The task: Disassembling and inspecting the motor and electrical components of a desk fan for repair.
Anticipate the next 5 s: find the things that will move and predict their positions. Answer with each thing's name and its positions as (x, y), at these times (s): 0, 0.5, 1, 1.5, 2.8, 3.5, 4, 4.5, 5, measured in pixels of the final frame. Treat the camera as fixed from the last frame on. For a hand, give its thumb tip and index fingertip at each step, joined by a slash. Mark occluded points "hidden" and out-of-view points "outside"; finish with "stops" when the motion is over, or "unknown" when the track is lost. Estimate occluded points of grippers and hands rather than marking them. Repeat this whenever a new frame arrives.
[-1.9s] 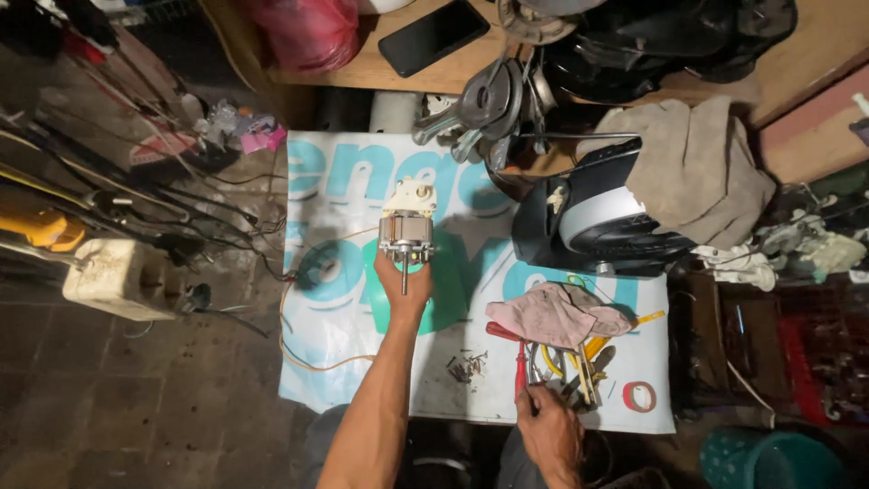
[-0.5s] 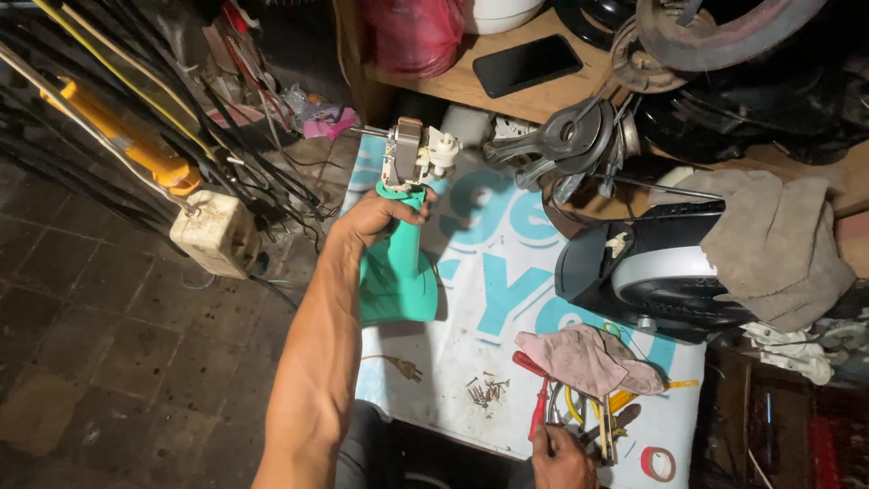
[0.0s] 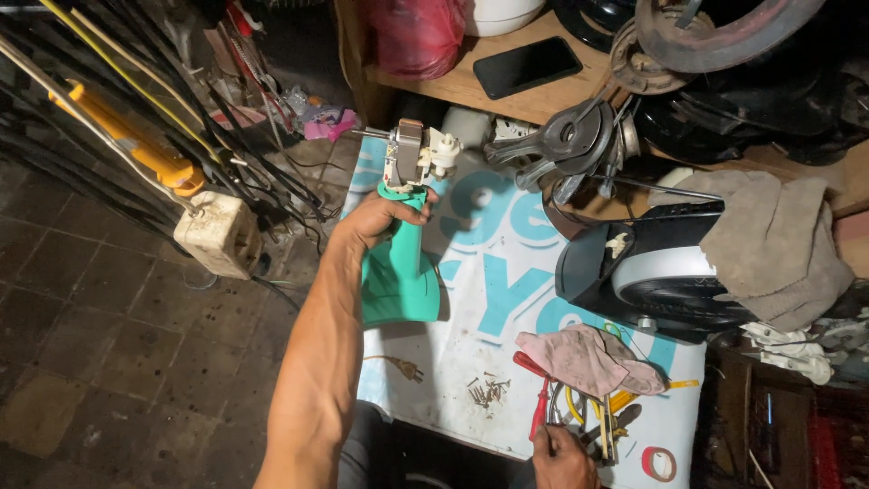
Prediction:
green desk fan body with exposed motor: (403, 228) (405, 230) (413, 240) (443, 269) (454, 308) stops
cream power plug with cord: (405, 368) (405, 368) (405, 368) (405, 368) (405, 368) (400, 383) (396, 394) outside outside
left hand: (417, 223)/(431, 195) (416, 219)/(427, 193) (425, 221)/(429, 199) (461, 257)/(463, 247) (398, 465)/(452, 456) (420, 383)/(410, 345) (404, 395)/(400, 373) outside (299, 469)/(317, 445)
right hand: (541, 436)/(545, 438) (541, 436)/(544, 437) (542, 434)/(545, 434) (539, 433)/(543, 433) outside/(487, 467) outside outside outside outside

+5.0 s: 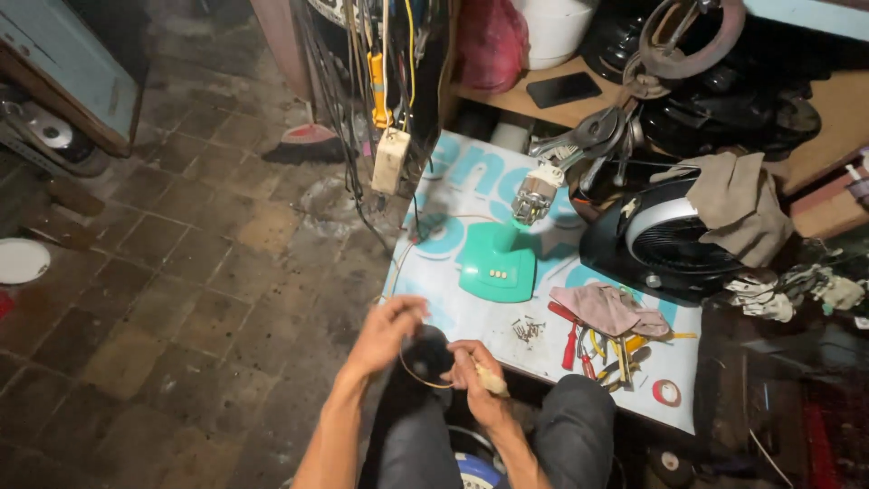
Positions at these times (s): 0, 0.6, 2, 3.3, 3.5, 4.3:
cream power plug with cord: (490, 380) (464, 355) (432, 263) (411, 240) (409, 244) (373, 204)
cream two-outlet extension socket: (390, 160) (386, 167) (396, 199) (396, 212) (396, 216) (364, 176)
left hand: (416, 317)/(426, 307) (370, 187)/(393, 181) (371, 210)/(409, 214) (379, 229)/(406, 220) (379, 236)/(404, 224) (359, 199)/(373, 188)
right hand: (460, 355)/(448, 348) (459, 365)/(462, 343) (443, 270)/(446, 247) (415, 243)/(419, 229) (415, 243)/(418, 231) (497, 413)/(495, 405)

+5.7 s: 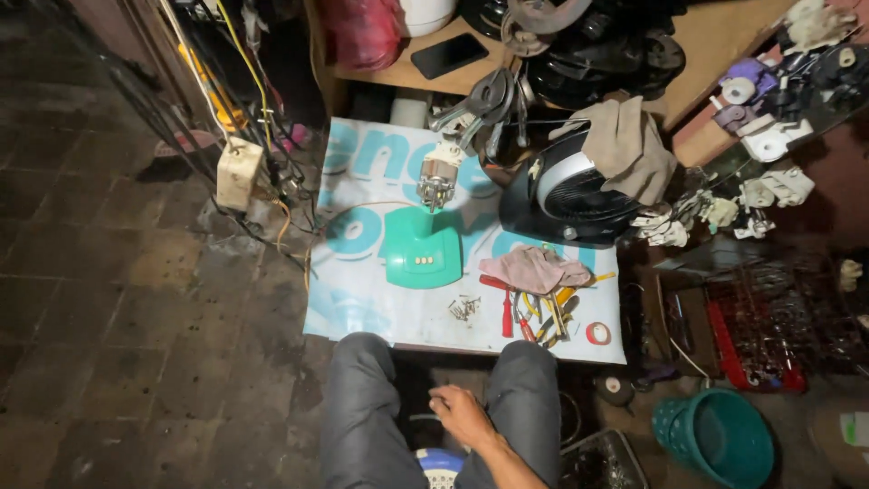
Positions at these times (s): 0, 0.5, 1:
right hand: (435, 404)/(432, 396) (548, 368)/(517, 355) (480, 354)/(483, 330)

